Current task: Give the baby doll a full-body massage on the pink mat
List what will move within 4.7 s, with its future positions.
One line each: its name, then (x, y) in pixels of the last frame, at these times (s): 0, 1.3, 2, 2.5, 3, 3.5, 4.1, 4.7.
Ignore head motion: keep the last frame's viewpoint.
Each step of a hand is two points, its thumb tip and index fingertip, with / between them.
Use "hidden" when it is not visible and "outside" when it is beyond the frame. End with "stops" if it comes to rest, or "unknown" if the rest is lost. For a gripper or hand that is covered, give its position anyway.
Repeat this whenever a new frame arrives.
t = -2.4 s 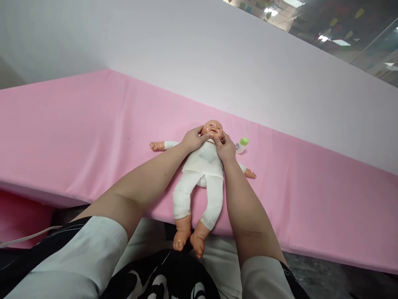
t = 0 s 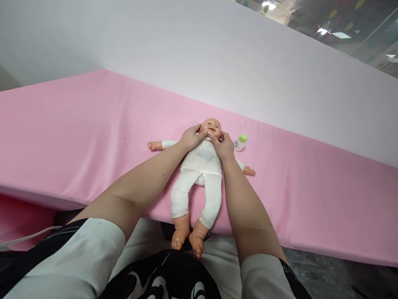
left hand: (208, 132)/(208, 128) (234, 128)/(232, 130) (233, 127)/(236, 130) (192, 123)/(205, 130) (175, 112)/(199, 121) (189, 119)/(211, 127) (186, 118)/(210, 125) (177, 114)/(199, 121)
right hand: (211, 135)/(219, 132) (231, 149)/(239, 133) (233, 147)/(237, 134) (197, 153)/(196, 134) (175, 173)/(177, 141) (187, 159)/(192, 136) (175, 180)/(184, 139) (182, 167)/(184, 142)

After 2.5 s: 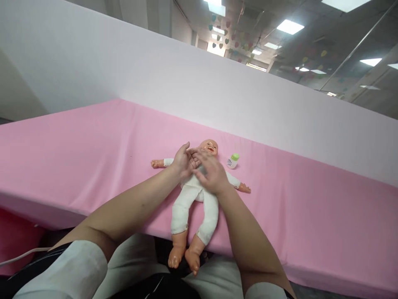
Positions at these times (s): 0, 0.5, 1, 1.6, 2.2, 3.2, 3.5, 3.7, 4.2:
left hand: (191, 143)/(202, 149) (177, 134)/(197, 141) (188, 140)/(207, 147) (186, 139)/(207, 145) (178, 136)/(197, 141) (201, 152)/(204, 156) (198, 164)/(203, 160) stops
right hand: (194, 170)/(194, 152) (174, 187)/(177, 158) (185, 175)/(190, 154) (174, 194)/(183, 157) (180, 183)/(183, 160) (197, 171)/(193, 172) (199, 194)/(191, 186) (189, 206)/(182, 191) (209, 174)/(209, 162)

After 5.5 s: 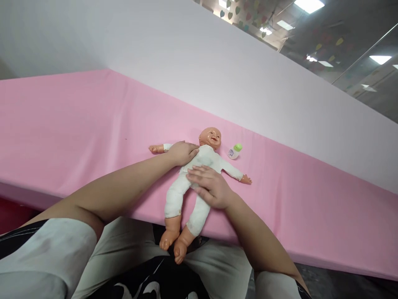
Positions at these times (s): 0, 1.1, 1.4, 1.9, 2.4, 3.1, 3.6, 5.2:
left hand: (198, 151)/(201, 150) (213, 201)/(223, 194) (212, 181)/(218, 166) (198, 150)/(201, 150) (199, 152)/(202, 150) (216, 190)/(224, 186) (198, 150)/(201, 147) unknown
right hand: (195, 190)/(185, 178) (221, 163)/(216, 157) (221, 163)/(216, 157) (200, 180)/(190, 171) (199, 175)/(199, 159) (221, 163)/(216, 161) (212, 167)/(212, 156) (237, 176)/(243, 175)

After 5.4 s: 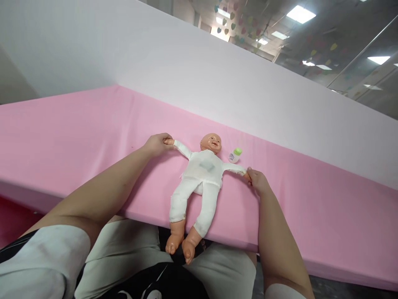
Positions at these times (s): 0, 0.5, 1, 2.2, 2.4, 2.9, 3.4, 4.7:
left hand: (176, 148)/(172, 142) (172, 142)/(170, 138) (172, 139)/(171, 140) unknown
right hand: (245, 169)/(249, 179) (247, 170)/(249, 167) (248, 169)/(249, 170) (247, 169)/(248, 167) (247, 171)/(249, 167) (250, 165)/(249, 170) (246, 172)/(248, 168) (248, 166)/(249, 174)

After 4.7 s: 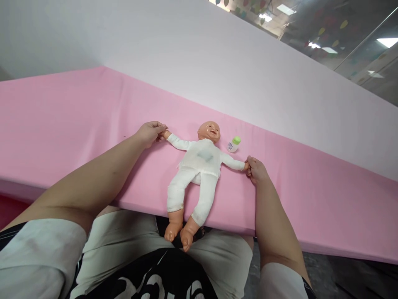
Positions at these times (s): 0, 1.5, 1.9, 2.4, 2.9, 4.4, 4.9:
left hand: (167, 128)/(166, 129) (169, 133)/(168, 129) (169, 129)/(166, 131) (171, 133)/(170, 129) (182, 136)/(180, 130) (189, 144)/(187, 137) (191, 160)/(196, 154)
right hand: (247, 156)/(247, 163) (245, 160)/(246, 156) (245, 156)/(248, 162) (250, 154)/(247, 152) (240, 153)/(244, 152) (231, 159)/(235, 153) (218, 169)/(214, 161)

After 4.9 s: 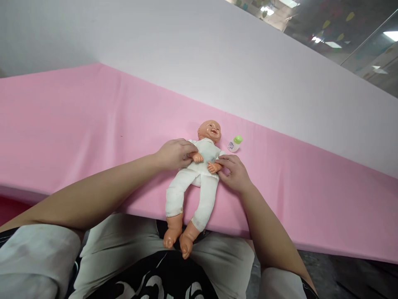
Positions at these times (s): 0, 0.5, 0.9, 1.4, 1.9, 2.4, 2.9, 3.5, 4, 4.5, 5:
right hand: (219, 170)/(214, 162) (242, 154)/(247, 152) (242, 152)/(251, 146) (219, 165)/(216, 156) (243, 154)/(252, 149) (231, 161)/(239, 148) (221, 168)/(216, 159) (240, 156)/(244, 152) (220, 168)/(218, 159) (222, 165)/(222, 155) unknown

